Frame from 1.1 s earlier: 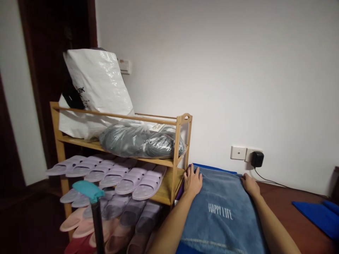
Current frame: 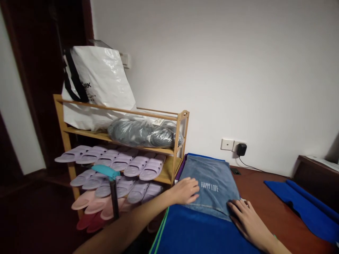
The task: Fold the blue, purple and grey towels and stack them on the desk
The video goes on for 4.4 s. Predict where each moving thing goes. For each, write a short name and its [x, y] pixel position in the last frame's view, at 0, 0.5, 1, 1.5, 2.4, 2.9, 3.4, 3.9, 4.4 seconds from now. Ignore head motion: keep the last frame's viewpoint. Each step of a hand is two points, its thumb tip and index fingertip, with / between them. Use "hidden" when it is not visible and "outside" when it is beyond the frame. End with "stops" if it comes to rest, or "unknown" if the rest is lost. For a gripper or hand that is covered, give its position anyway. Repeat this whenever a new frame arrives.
left hand: [198, 195]/[197, 193] [181, 197]/[186, 198] [176, 202]/[183, 202] [198, 187]/[200, 178] [198, 190]/[199, 180] stops
right hand: [234, 218]/[226, 206] [244, 212]/[236, 206] [249, 220]/[238, 213] [220, 194]/[221, 182] unknown

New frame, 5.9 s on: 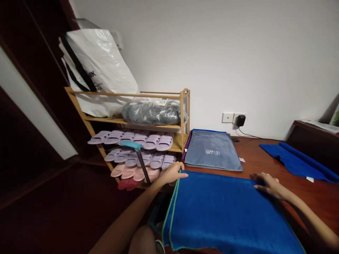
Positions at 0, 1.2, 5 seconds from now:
blue towel with green trim: [225, 212] [215, 199] [241, 160]
left hand: [187, 175]/[184, 171] [187, 170]/[190, 172] [160, 99]/[165, 96]
right hand: [254, 185]/[254, 180] [248, 181]/[237, 175] outside

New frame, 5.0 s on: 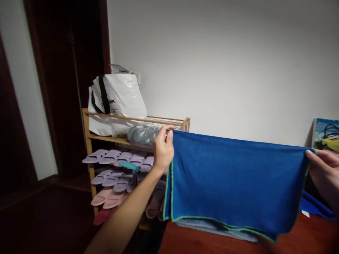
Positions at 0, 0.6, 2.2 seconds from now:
blue towel with green trim: [233, 185] [216, 195] [213, 190]
left hand: [173, 132]/[176, 130] [188, 156]/[192, 155] [206, 205]/[207, 188]
right hand: [305, 154]/[305, 152] [246, 164]/[248, 168] [220, 204]/[217, 189]

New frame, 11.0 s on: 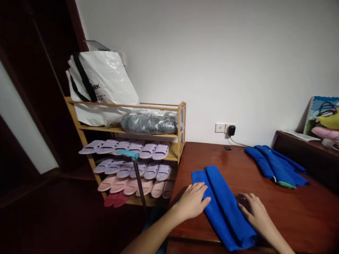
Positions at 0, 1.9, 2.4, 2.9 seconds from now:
plain blue towel: [224, 207] [233, 216] [227, 211] [235, 207]
right hand: [237, 202]/[234, 197] [275, 214]/[265, 205] [267, 208]/[259, 200] [269, 208]/[262, 197]

